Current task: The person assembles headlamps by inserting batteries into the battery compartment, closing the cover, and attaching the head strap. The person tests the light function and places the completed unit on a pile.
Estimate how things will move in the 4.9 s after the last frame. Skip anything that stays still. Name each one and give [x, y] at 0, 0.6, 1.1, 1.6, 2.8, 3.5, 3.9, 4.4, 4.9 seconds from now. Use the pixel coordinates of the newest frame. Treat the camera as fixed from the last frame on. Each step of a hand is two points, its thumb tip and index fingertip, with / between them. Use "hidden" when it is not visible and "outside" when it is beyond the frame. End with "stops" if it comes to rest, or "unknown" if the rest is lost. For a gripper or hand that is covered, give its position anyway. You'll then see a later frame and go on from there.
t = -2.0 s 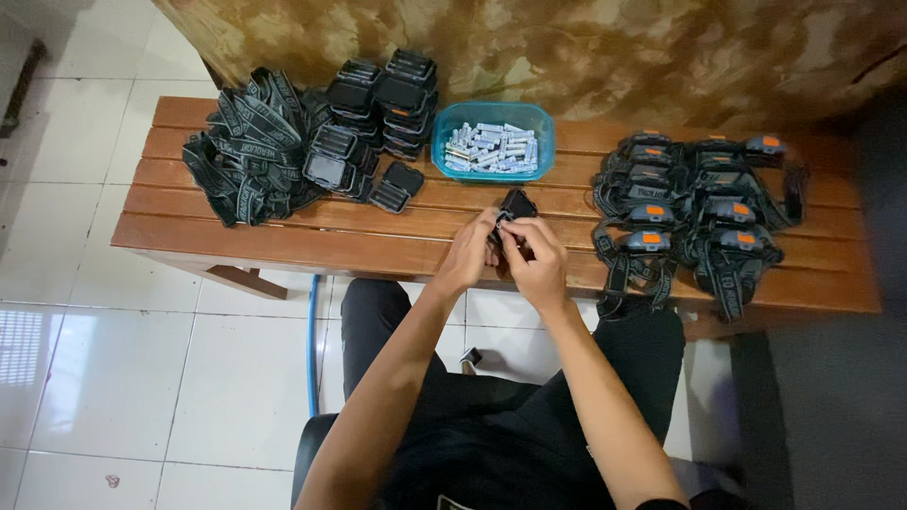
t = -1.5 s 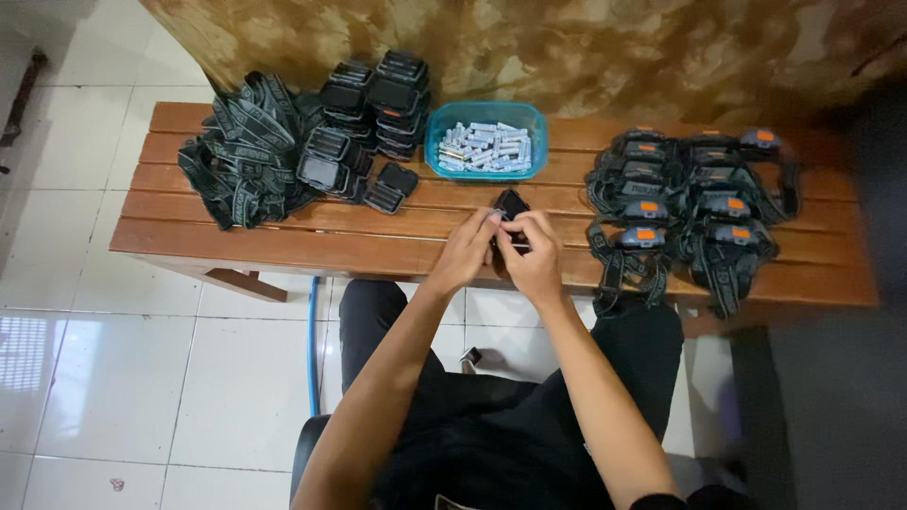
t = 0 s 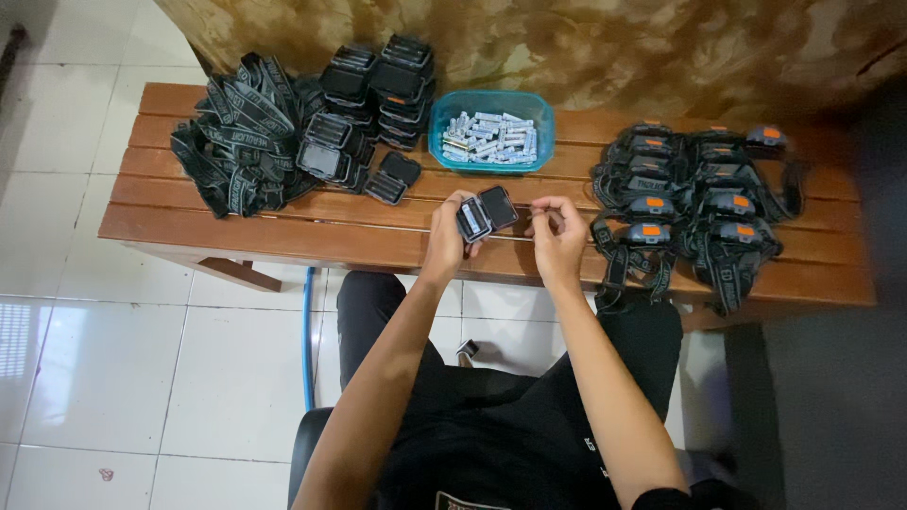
white AAA battery: [471, 217] [476, 218] [480, 221] [492, 214] [500, 213] [510, 218] stops
black and gold AAA battery: [455, 147] [455, 147] [487, 167] [524, 188] [528, 206] [522, 210] [512, 211] stops
left hand: [457, 198]/[484, 205] [464, 198]/[487, 207] [465, 202]/[486, 209] [483, 196]/[487, 198] [484, 197]/[498, 203] [497, 208]/[498, 208] [494, 205]/[505, 207] stops
right hand: [539, 211]/[535, 204] [489, 144]/[485, 136] [470, 146]/[473, 146] [525, 198]/[536, 180] [545, 213]/[539, 197] [535, 211]/[544, 204] [521, 216]/[531, 212] stops

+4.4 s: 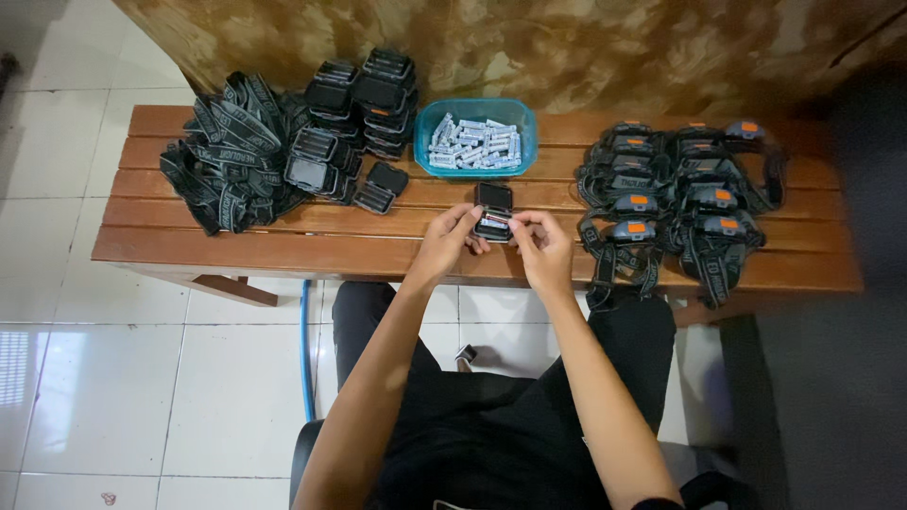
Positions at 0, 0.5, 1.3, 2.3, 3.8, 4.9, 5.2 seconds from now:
left hand: [477, 209]/[488, 210] [478, 209]/[490, 209] [484, 213]/[488, 217] [494, 225]/[490, 223] [490, 221]/[487, 223] stops
right hand: [512, 222]/[515, 216] [511, 224]/[512, 218] [508, 229]/[515, 209] [500, 234]/[503, 223] [497, 234]/[500, 224] [501, 217]/[496, 223] [503, 219]/[500, 224]

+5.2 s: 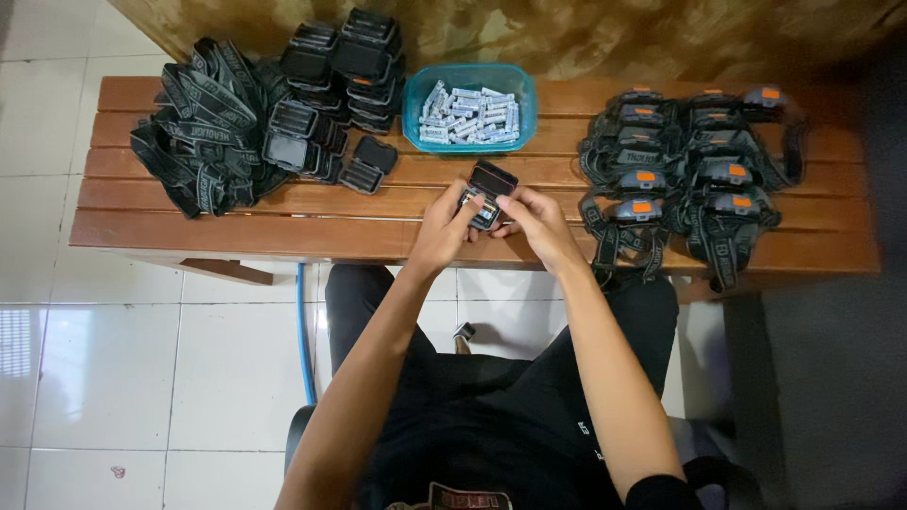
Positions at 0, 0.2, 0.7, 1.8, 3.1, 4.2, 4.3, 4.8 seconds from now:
left hand: [481, 197]/[483, 206] [481, 201]/[484, 209] [483, 206]/[487, 210] [480, 195]/[484, 212] [477, 201]/[478, 202] [482, 199]/[482, 198] [480, 200]/[482, 198] [464, 186]/[465, 189]
right hand: [499, 201]/[495, 206] [491, 210]/[495, 202] [491, 217]/[498, 207] [495, 203]/[495, 205] [488, 210]/[496, 205] [486, 209]/[494, 202] [487, 208]/[493, 200] [483, 216]/[491, 190]

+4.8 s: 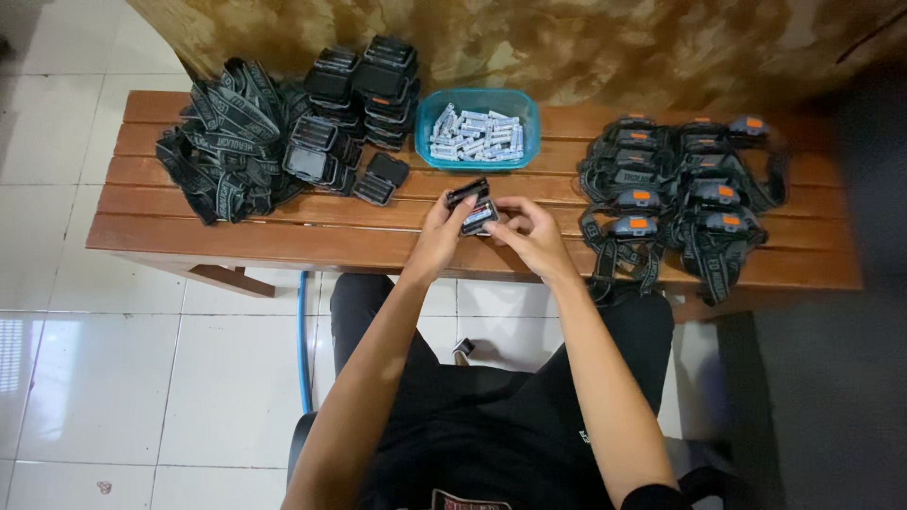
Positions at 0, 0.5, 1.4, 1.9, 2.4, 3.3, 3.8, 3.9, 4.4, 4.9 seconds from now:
left hand: [472, 198]/[473, 202] [485, 213]/[483, 203] [491, 233]/[481, 211] [494, 229]/[484, 205] [496, 231]/[481, 212] [497, 225]/[486, 212] [492, 230]/[487, 213] [495, 235]/[486, 216] [481, 210]/[470, 199] [486, 211]/[478, 196]
right hand: [489, 227]/[497, 204] [513, 207]/[507, 195] [492, 219]/[500, 205] [498, 215]/[497, 201] [494, 216]/[496, 202] [499, 213]/[498, 195] [492, 217]/[498, 205] [493, 215]/[498, 205] [508, 174]/[513, 171] [514, 151]/[515, 131]

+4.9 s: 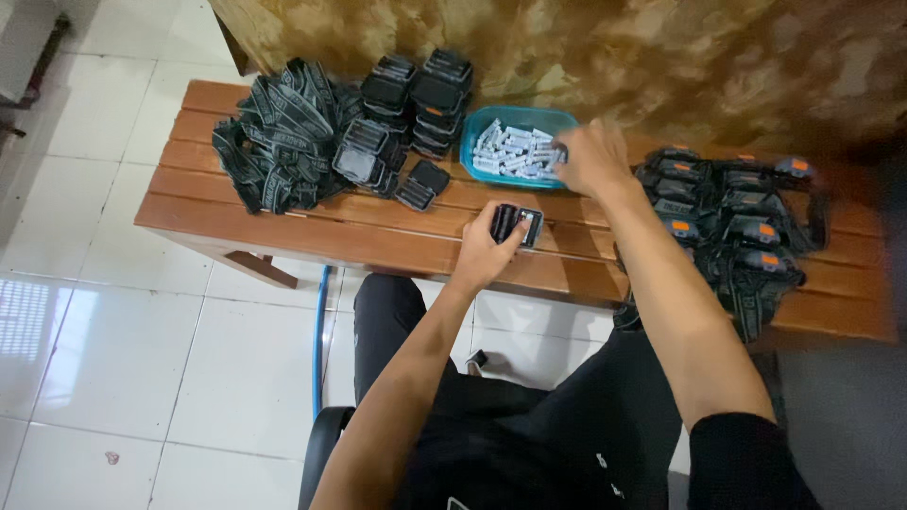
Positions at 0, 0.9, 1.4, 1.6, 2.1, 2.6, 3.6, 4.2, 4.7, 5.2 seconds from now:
white AAA battery: hidden [570, 178] [554, 227] [552, 229] [547, 228] [539, 233] [536, 231] [541, 234] hidden hidden
left hand: [525, 224]/[517, 208] [519, 220]/[511, 191] [521, 222]/[515, 196] [526, 225]/[521, 197] [536, 232]/[535, 203] [532, 230]/[532, 211] [526, 226]/[524, 214] [519, 217]/[531, 212] [538, 234]/[530, 209] [539, 229]/[538, 201]
right hand: [555, 168]/[558, 149] [566, 189]/[572, 162] [554, 226]/[561, 211] [555, 227]/[564, 217] [547, 229]/[553, 218] [549, 225]/[549, 223] [544, 230]/[546, 220] [542, 227]/[546, 212] [542, 237]/[550, 211] [530, 248]/[545, 206]

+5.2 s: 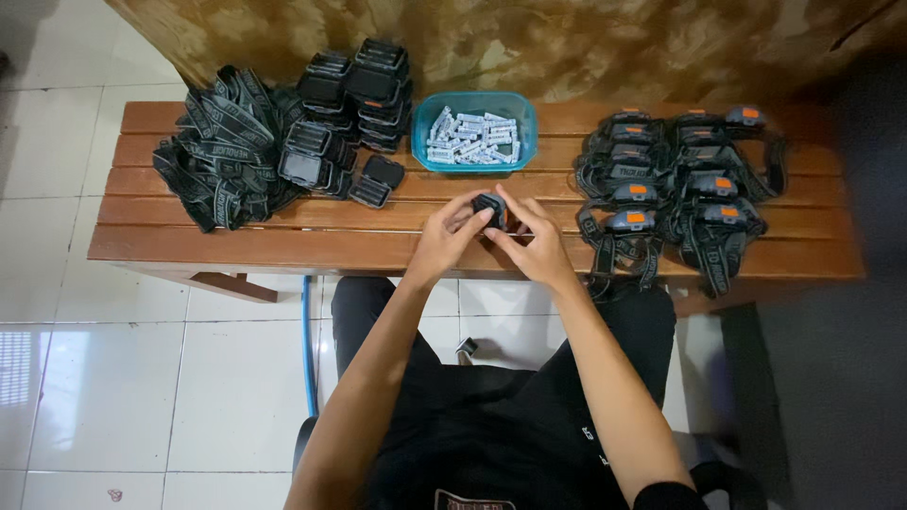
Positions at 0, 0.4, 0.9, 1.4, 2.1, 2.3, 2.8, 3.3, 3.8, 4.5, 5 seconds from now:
left hand: [493, 213]/[490, 186] [492, 209]/[492, 187] [481, 204]/[471, 195] [499, 229]/[481, 207] [492, 216]/[485, 207] [492, 216]/[485, 215] [498, 225]/[494, 214] [494, 225]/[491, 223] [497, 229]/[486, 227] stops
right hand: [489, 234]/[498, 189] [489, 232]/[493, 192] [485, 235]/[498, 190] [490, 230]/[508, 205] [495, 232]/[514, 199] [495, 230]/[518, 201] [499, 228]/[529, 212] [494, 231]/[513, 208] stops

